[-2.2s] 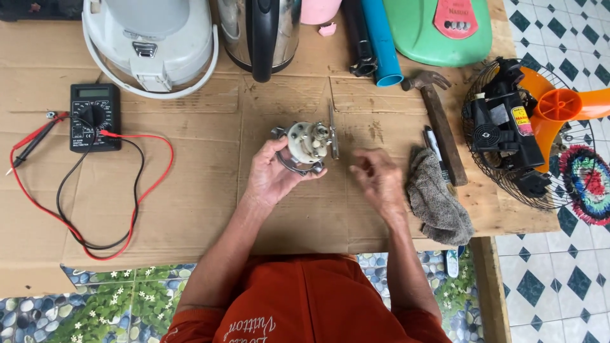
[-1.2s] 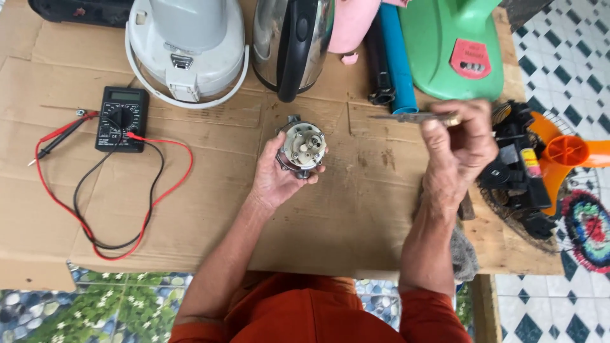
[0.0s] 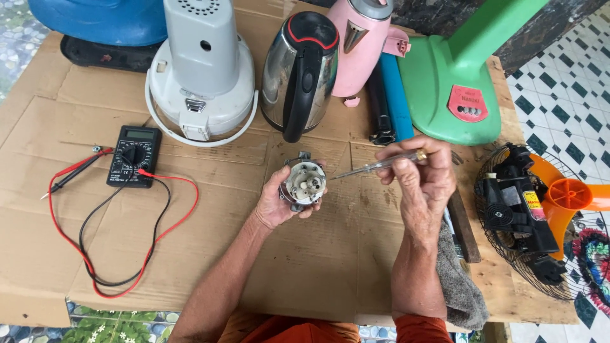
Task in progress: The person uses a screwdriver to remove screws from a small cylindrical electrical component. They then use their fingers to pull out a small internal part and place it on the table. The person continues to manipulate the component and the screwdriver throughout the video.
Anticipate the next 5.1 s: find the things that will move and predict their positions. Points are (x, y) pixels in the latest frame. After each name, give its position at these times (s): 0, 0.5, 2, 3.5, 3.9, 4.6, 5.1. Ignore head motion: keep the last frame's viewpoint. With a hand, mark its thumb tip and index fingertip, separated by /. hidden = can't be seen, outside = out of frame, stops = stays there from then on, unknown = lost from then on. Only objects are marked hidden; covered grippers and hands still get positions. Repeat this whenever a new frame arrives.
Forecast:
clear-handled tester screwdriver: (378, 166) (377, 164) (362, 167) (361, 169) (373, 177) (372, 173) (361, 176)
right hand: (402, 158)/(408, 146) (392, 158)/(399, 146) (369, 168)/(363, 158) (346, 164)/(370, 143) (383, 174)/(402, 158) (376, 169)/(387, 153) (360, 173)/(372, 157)

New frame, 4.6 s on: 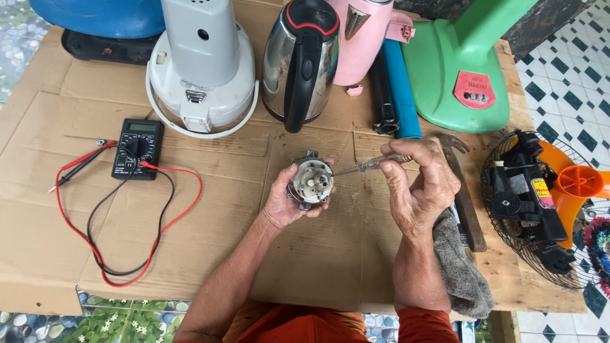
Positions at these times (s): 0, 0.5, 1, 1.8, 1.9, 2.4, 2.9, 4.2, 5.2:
small cylindrical electric motor with white end cap: (312, 182) (311, 178) (309, 178) (303, 175) (303, 175) (298, 172) (296, 173) (302, 175) (302, 171)
clear-handled tester screwdriver: (372, 164) (363, 167) (359, 163) (356, 165) (355, 167) (351, 162) (348, 167) (352, 172) (346, 165)
left hand: (292, 161)/(330, 162) (291, 159)/(324, 158) (289, 157)/(322, 164) (281, 156)/(318, 157) (282, 155)/(318, 156) (274, 152)/(313, 154) (276, 151)/(310, 157) (284, 154)/(312, 165) (283, 155)/(307, 161)
right hand: (378, 159)/(389, 142) (362, 164)/(374, 147) (359, 162)/(367, 148) (353, 169)/(375, 150) (352, 169)/(365, 158) (348, 163)/(361, 146) (349, 168)/(351, 162) (341, 174)/(346, 170) (349, 164)/(348, 159)

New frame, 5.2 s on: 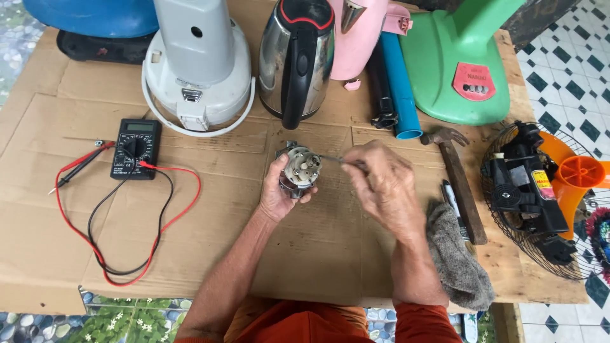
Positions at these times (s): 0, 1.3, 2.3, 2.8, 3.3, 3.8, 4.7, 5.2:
clear-handled tester screwdriver: (343, 161) (347, 160) (348, 164) (347, 175) (349, 179) (347, 181) (363, 181) (352, 171)
left hand: (281, 153)/(306, 158) (275, 151)/(299, 156) (271, 147)/(298, 146) (274, 154)/(296, 141) (279, 161)/(293, 138) (280, 159)/(298, 140) (283, 162)/(298, 139) (284, 154)/(315, 155)
right hand: (346, 160)/(345, 155) (354, 166)/(348, 160) (360, 167)/(366, 166) (365, 179)/(371, 186) (361, 183)/(377, 187) (358, 190)/(370, 188) (377, 180)/(375, 189) (368, 175)/(370, 178)

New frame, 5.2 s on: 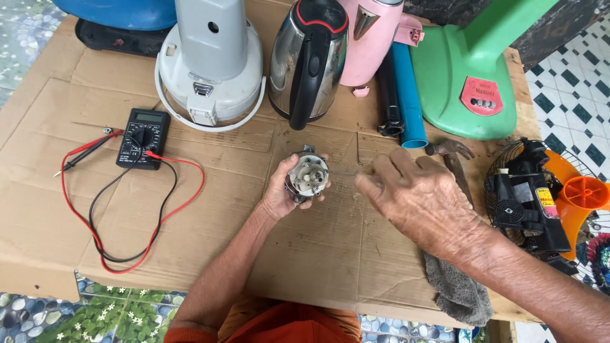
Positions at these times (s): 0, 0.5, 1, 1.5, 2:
clear-handled tester screwdriver: (360, 172) (346, 178) (365, 182) (378, 181) (370, 182)
left hand: (292, 153)/(323, 156) (303, 156)/(324, 164) (305, 159)/(319, 158) (308, 163)/(318, 158) (295, 154)/(319, 156)
right hand: (376, 178)/(378, 181) (365, 177)/(373, 185) (382, 182)/(390, 188) (395, 173)/(389, 192) (389, 192)/(393, 186)

